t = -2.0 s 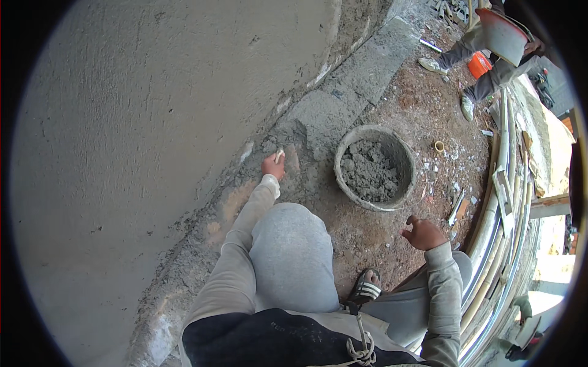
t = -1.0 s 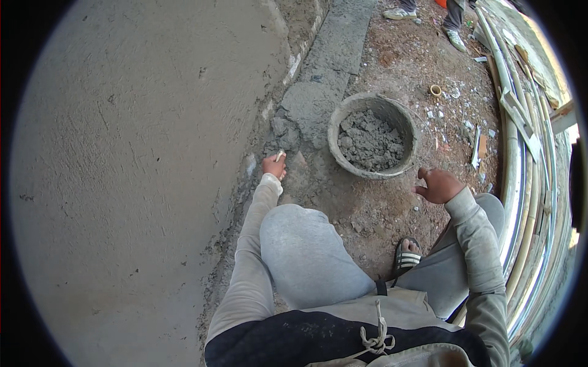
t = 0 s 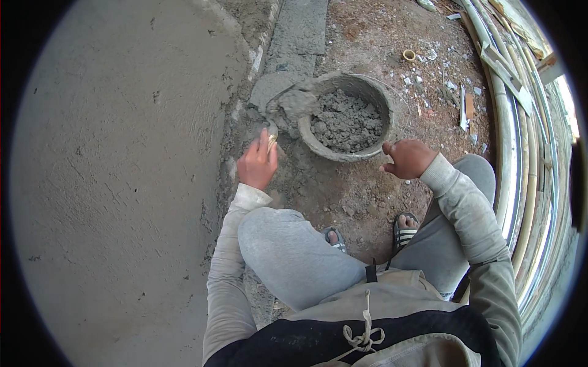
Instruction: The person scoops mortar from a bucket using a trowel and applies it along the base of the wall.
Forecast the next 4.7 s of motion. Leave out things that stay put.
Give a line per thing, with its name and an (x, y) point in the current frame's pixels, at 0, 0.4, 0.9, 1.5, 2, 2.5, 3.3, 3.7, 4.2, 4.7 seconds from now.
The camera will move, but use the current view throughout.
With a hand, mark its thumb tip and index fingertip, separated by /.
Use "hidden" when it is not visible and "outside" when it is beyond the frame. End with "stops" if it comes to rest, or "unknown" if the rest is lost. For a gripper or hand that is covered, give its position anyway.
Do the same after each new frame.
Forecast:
steel trowel with pale handle: (276, 124) (321, 105) (334, 132) (271, 171) (303, 188) (300, 179) (281, 162) (258, 143) (268, 120) (290, 174)
left hand: (273, 145)/(265, 130) (311, 130)/(309, 106) (318, 156)/(320, 139) (267, 186)/(268, 183) (298, 200)/(301, 202) (296, 189)/(298, 190) (283, 164)/(285, 166) (262, 146)/(264, 147) (273, 145)/(263, 132) (284, 186)/(282, 182)
right hand: (383, 170)/(391, 151) (368, 192)/(370, 169) (378, 183)/(381, 161) (382, 184)/(387, 161) (387, 171)/(392, 154) (387, 169)/(393, 152) (392, 170)/(399, 151) (395, 170)/(402, 153) (385, 168)/(392, 151) (386, 173)/(392, 155)

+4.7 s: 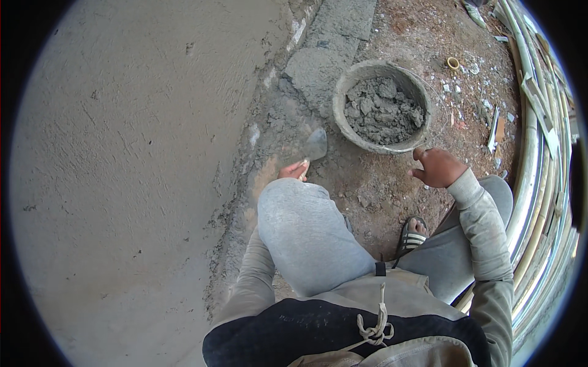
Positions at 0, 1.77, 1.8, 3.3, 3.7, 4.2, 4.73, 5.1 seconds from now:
steel trowel with pale handle: (312, 152) (327, 139) (327, 140) (308, 124) (301, 102) (310, 105) (300, 98) (336, 88)
left hand: (304, 163)/(303, 159) (326, 154)/(324, 157) (329, 153)/(325, 156) (315, 136)/(311, 140) (313, 110)/(309, 117) (313, 112)/(312, 117) (299, 115)/(299, 120) (318, 111)/(317, 95)
right hand: (412, 173)/(421, 157) (416, 174)/(425, 157) (417, 174)/(426, 157) (421, 169)/(430, 156) (418, 167)/(427, 154) (416, 174)/(429, 160) (409, 176)/(420, 160) (396, 159)/(408, 156)

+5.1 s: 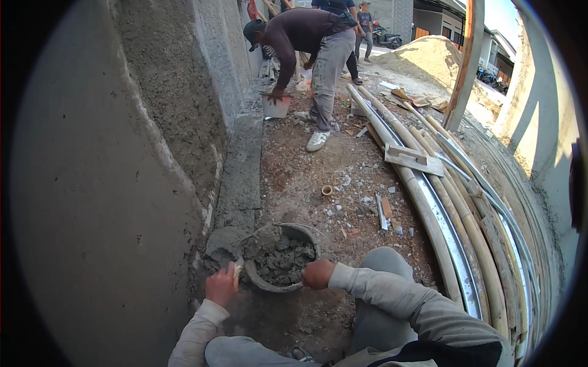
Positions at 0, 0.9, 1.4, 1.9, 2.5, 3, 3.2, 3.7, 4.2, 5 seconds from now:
steel trowel with pale handle: (243, 258) (216, 225) (238, 233) (245, 241) (268, 207) (291, 171) (283, 164) (293, 204) (286, 206) (307, 214)
grey bucket of mortar: (281, 257) (289, 252) (282, 257) (281, 262) (303, 268) (325, 236) (321, 210) (313, 212) stops
left hand: (236, 278)/(231, 267) (229, 243)/(228, 250) (256, 253)/(257, 254) (256, 251)/(259, 253) (270, 222)/(276, 228) (296, 187)/(301, 189) (292, 185)/(295, 185) (294, 220)/(286, 216) (286, 219)/(281, 214) (303, 233)/(302, 228)
right hand: (304, 288)/(313, 281) (311, 239)/(324, 236) (285, 223)/(291, 234) (273, 229)/(277, 245) (277, 223)/(271, 249) (306, 188)/(292, 202) (315, 173)/(294, 203) (341, 187)/(360, 187) (351, 172)/(360, 181) (383, 165)/(383, 174)

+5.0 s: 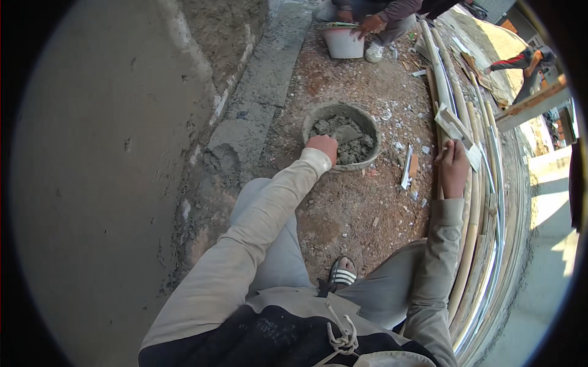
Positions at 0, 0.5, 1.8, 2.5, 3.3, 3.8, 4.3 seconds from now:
steel trowel with pale handle: (341, 137) (222, 205) (217, 176) (229, 159) (231, 161) (227, 160) (223, 159)
left hand: (329, 156)/(329, 150) (230, 220)/(221, 214) (227, 187)/(220, 185) (236, 165)/(235, 170) (237, 169)/(237, 172) (232, 166)/(232, 172) (230, 168)/(230, 171)
right hand: (451, 140)/(445, 147) (397, 180)/(401, 183) (409, 189)/(413, 190) (402, 191)/(408, 193) (415, 215)/(423, 215) (413, 215)/(419, 217) (419, 215)/(425, 217)

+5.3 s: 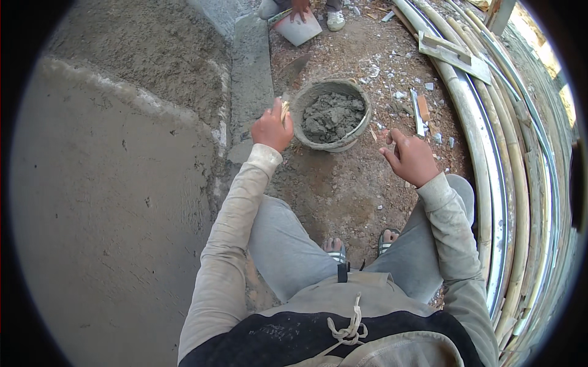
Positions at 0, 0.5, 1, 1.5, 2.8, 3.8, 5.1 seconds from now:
steel trowel with pale handle: (288, 87) (324, 130) (312, 117) (323, 124) (237, 218) (274, 225) (259, 171)
left hand: (289, 120)/(281, 108) (321, 146)/(315, 142) (318, 139)/(312, 132) (319, 144)/(314, 136) (248, 225)/(247, 228) (282, 234)/(284, 238) (264, 169)/(270, 175)
right hand: (386, 151)/(395, 142) (381, 148)/(389, 139) (378, 149)/(388, 141) (377, 146)/(386, 139) (400, 146)/(407, 144) (414, 143)/(420, 144) (410, 149)/(418, 147)

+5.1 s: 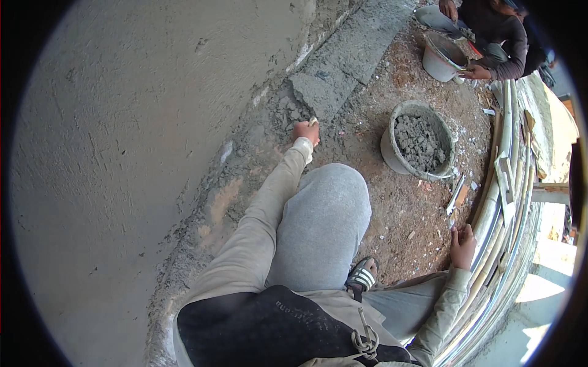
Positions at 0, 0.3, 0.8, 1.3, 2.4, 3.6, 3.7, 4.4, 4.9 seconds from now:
steel trowel with pale handle: (311, 117) (313, 116) (329, 96) (419, 94) (291, 132) (400, 117) (404, 125) (408, 146) (401, 120)
left hand: (317, 121)/(317, 130) (318, 121)/(314, 129) (325, 113)/(317, 119) (399, 113)/(396, 100) (293, 137)/(295, 148) (391, 130)/(387, 120) (388, 136)/(384, 127) (388, 154)/(384, 145) (388, 132)/(383, 120)
right hand: (455, 228)/(459, 231) (459, 237)/(463, 242) (457, 236)/(462, 239) (455, 231)/(461, 234) (459, 229)/(462, 233) (450, 231)/(456, 234) (451, 230)/(456, 234) (442, 215)/(448, 215) (446, 213)/(449, 214)

